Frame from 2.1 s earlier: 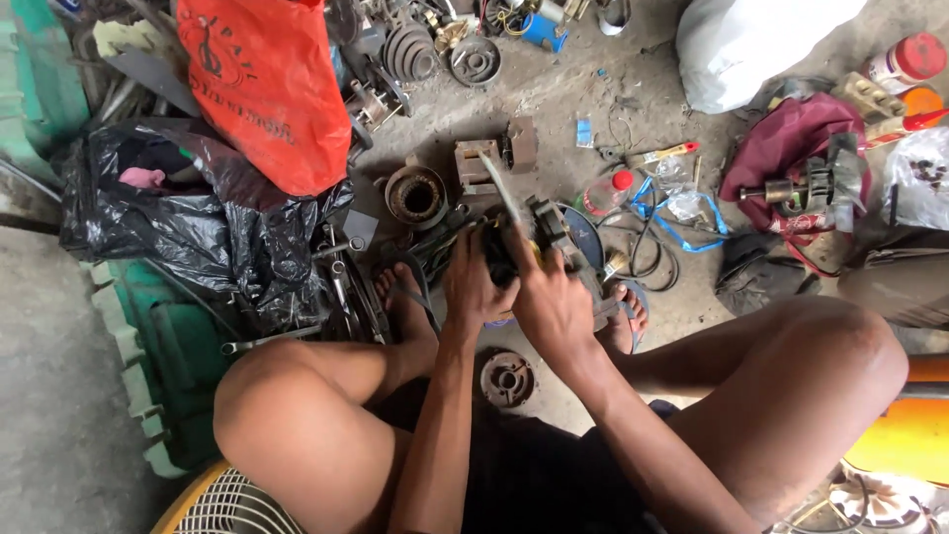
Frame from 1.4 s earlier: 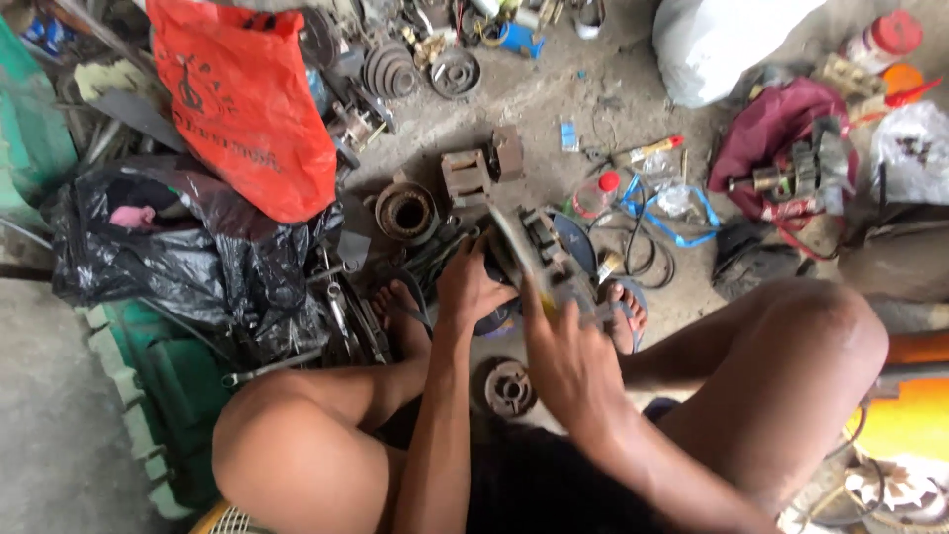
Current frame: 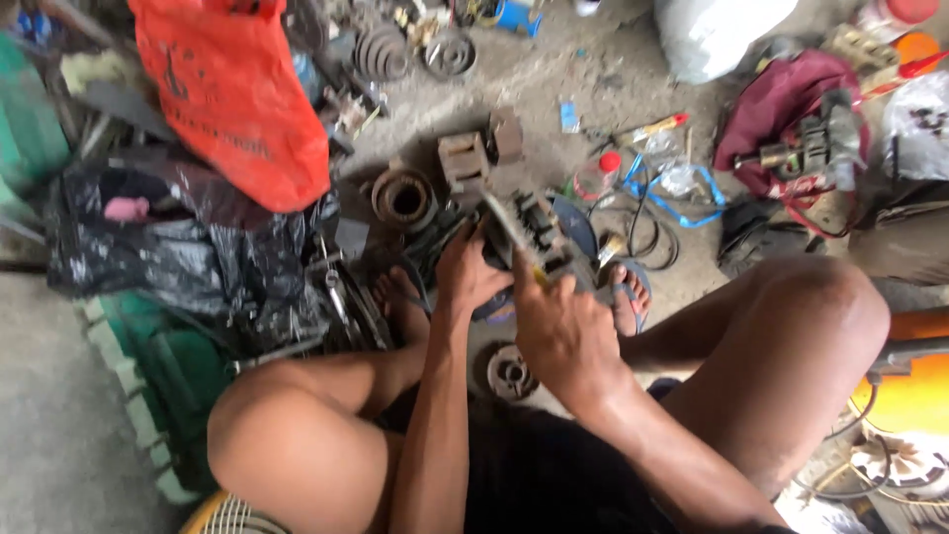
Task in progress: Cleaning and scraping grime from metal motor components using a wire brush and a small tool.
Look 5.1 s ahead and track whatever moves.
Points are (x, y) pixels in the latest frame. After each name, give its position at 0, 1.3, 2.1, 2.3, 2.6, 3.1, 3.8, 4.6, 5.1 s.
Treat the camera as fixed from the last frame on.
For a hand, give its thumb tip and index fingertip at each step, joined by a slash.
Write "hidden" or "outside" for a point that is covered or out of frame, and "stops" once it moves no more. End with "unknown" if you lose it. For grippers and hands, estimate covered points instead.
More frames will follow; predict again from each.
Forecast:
wire brush with yellow handle: (525, 257) (515, 244) (498, 212) (507, 212) (518, 245) (516, 232) (500, 204) (509, 199) (497, 189)
grimy metal motor housing: (543, 237) (539, 232) (530, 224) (534, 218) (529, 224) (531, 227) (528, 218) stops
right hand: (543, 306)/(521, 256) (533, 297)/(512, 234) (521, 264)/(496, 214) (526, 267)/(507, 211) (538, 297)/(512, 237) (525, 283)/(511, 231) (535, 265)/(504, 210) (533, 274)/(513, 204) (521, 252)/(502, 195)

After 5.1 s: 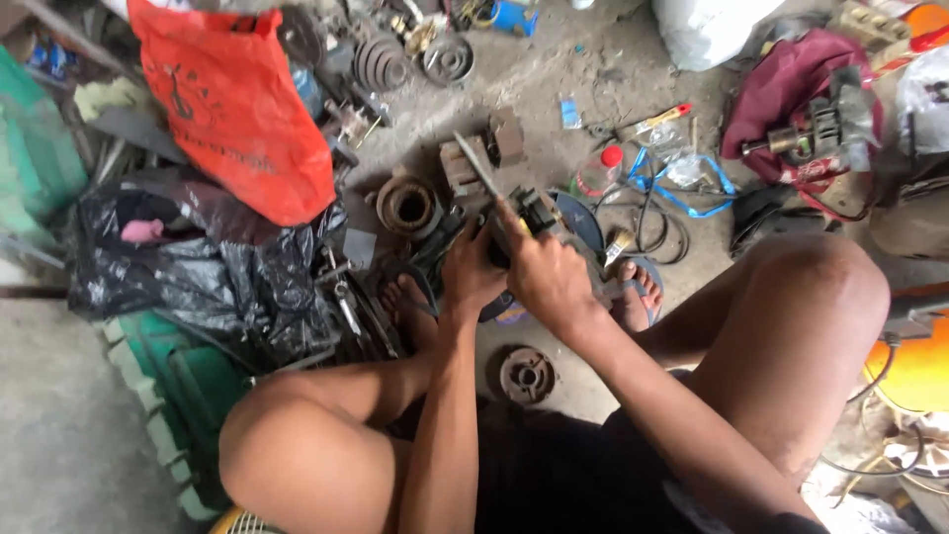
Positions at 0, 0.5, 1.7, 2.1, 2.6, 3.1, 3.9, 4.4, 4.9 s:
wire brush with yellow handle: (498, 197) (500, 203) (501, 203) (499, 203) (599, 169) (578, 199) (582, 205) (580, 201) (576, 198)
grimy metal motor housing: (537, 223) (533, 223) (535, 228) (533, 230) (534, 244) stops
dark cloth rag: hidden hidden hidden (483, 306) (451, 291) (489, 203) (495, 195) (481, 210) (486, 201)
left hand: (515, 264)/(496, 219) (514, 269)/(497, 223) (516, 272)/(500, 225) (511, 271)/(496, 227) (475, 268)/(461, 228) (502, 220)/(482, 225) (495, 214)/(504, 179) (503, 219)/(497, 192) (494, 209)/(498, 188)
right hand: (523, 257)/(503, 203) (529, 255)/(501, 207) (531, 258)/(505, 207) (523, 260)/(499, 206) (597, 222)/(604, 168) (589, 249)/(580, 199) (599, 257)/(584, 201) (604, 257)/(584, 201) (594, 249)/(579, 197)

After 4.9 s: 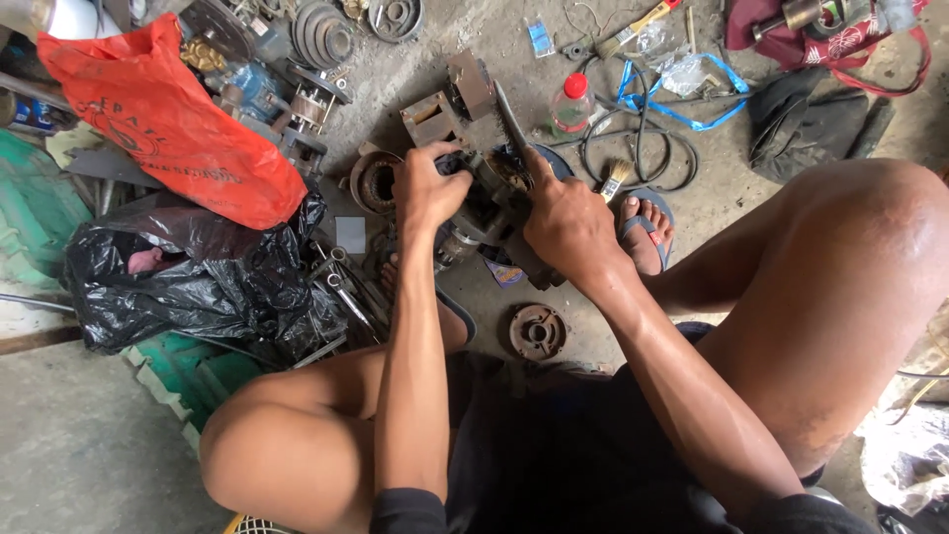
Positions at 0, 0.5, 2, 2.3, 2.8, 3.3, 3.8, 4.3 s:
wire brush with yellow handle: (526, 151) (530, 148) (557, 169) (591, 222) (605, 208) (579, 179) (588, 221) (611, 192)
grimy metal motor housing: (498, 205) (498, 205) (519, 224) (522, 226) (523, 219) (527, 223) (529, 236) (537, 234)
dark cloth rag: (448, 168) (419, 187) (427, 263) (423, 265) (425, 263) (428, 266) (432, 276) hidden
left hand: (457, 175)/(459, 150) (419, 178)/(421, 154) (470, 172)/(456, 177) (461, 185)/(452, 175) (458, 167)/(460, 169) (442, 175)/(452, 166) (451, 184)/(450, 182) (461, 180)/(458, 178)
right hand: (554, 202)/(531, 148) (562, 205)/(538, 147) (556, 199)/(546, 174) (614, 260)/(592, 226) (629, 245)/(631, 215) (588, 232)/(579, 164) (596, 230)/(587, 220) (625, 193)/(610, 198)

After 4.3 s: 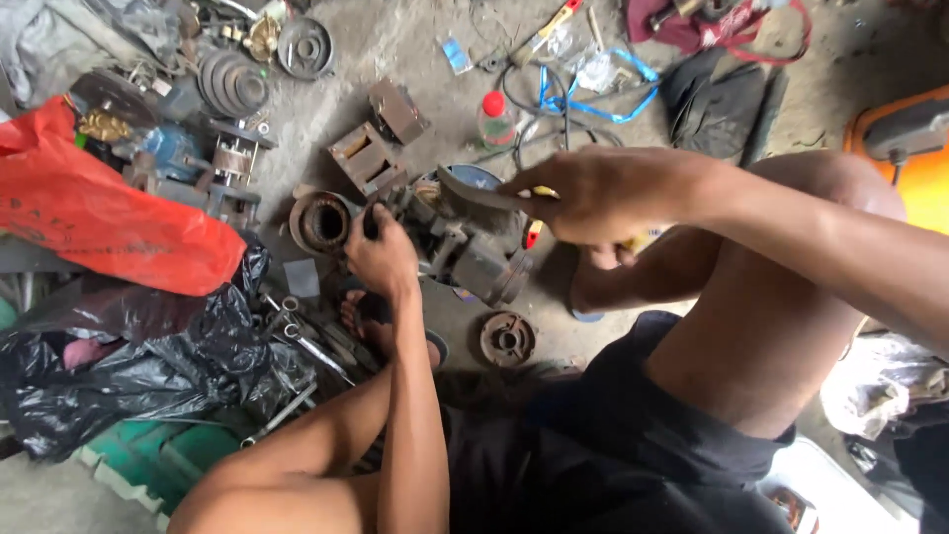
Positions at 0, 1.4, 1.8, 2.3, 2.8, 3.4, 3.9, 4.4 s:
wire brush with yellow handle: (512, 202) (502, 182) (486, 184) (482, 180) (476, 201) (450, 206) (454, 208) (468, 215)
grimy metal motor housing: (466, 249) (455, 240) (457, 242) (451, 235) (440, 227) (428, 232) (433, 234) (439, 234)
right hand: (523, 202)/(516, 207) (520, 189)/(500, 199) (538, 212)/(490, 183) (506, 205)/(480, 189) (518, 231)/(493, 168) (491, 244)/(460, 193) (499, 246)/(463, 205) (520, 264)/(481, 197)

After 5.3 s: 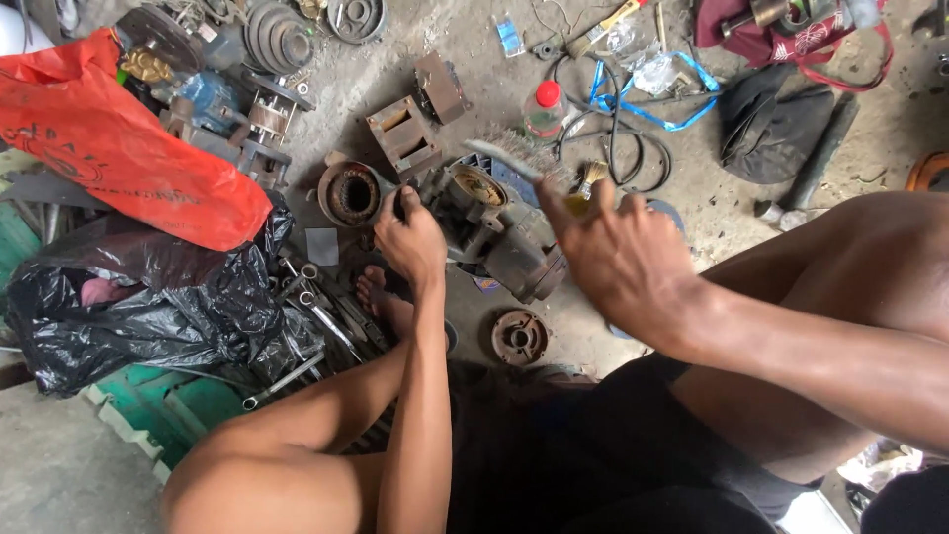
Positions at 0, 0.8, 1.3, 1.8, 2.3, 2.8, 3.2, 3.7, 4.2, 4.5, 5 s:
wire brush with yellow handle: (543, 181) (512, 214) (529, 222) (540, 232) (513, 223) (500, 183) (508, 209) (521, 228) (515, 222) (504, 202) (537, 211)
grimy metal motor housing: (489, 228) (475, 225) (480, 225) (489, 230) (475, 226) (472, 209) (473, 221) (476, 229) (470, 229) (463, 217) (471, 223)
right hand: (593, 226)/(532, 163) (549, 286)/(516, 201) (577, 278)/(539, 210) (594, 282)/(545, 241) (559, 279)/(514, 225) (539, 229)/(498, 185) (560, 265)/(513, 210) (567, 294)/(523, 221) (562, 278)/(523, 236) (549, 253)/(511, 217) (582, 255)/(538, 224)

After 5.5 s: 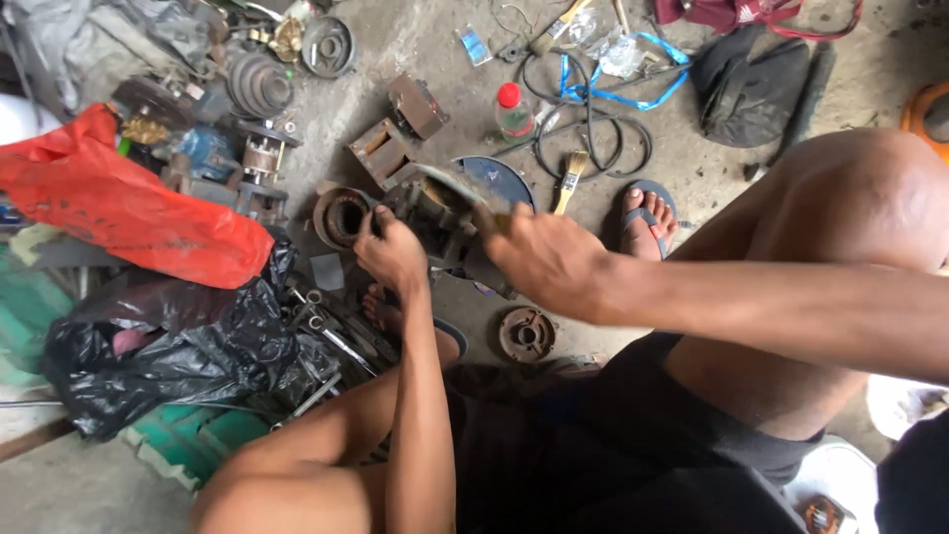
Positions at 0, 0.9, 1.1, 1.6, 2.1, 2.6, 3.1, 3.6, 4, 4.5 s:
wire brush with yellow handle: (482, 208) (483, 205) (510, 242) (521, 201) (551, 171) (568, 156) (558, 160) (568, 134) (497, 167) (466, 189)
grimy metal motor housing: (448, 225) (462, 238) (470, 242) (472, 235) (477, 244) (471, 238) (476, 235) (492, 236) (480, 219) (472, 223)
dark cloth rag: hidden hidden hidden hidden (379, 201) (395, 212) (430, 273) (465, 299) (481, 295) (475, 309)
left hand: (379, 211)/(378, 211) (373, 216)/(378, 213) (374, 219)/(378, 216) (374, 200)/(365, 192) (474, 210)/(489, 204) (453, 309)/(459, 300) (464, 288)/(508, 206) (499, 262)/(482, 223) (494, 247)/(455, 215) (489, 238)/(449, 205)
right hand: (517, 251)/(509, 249) (527, 240)/(503, 222) (567, 299)/(549, 288) (580, 237)/(515, 198) (593, 193)/(588, 201) (611, 191)/(610, 202) (604, 197)/(602, 210) (599, 179)/(596, 175) (531, 212)/(509, 166) (506, 239)/(476, 188)

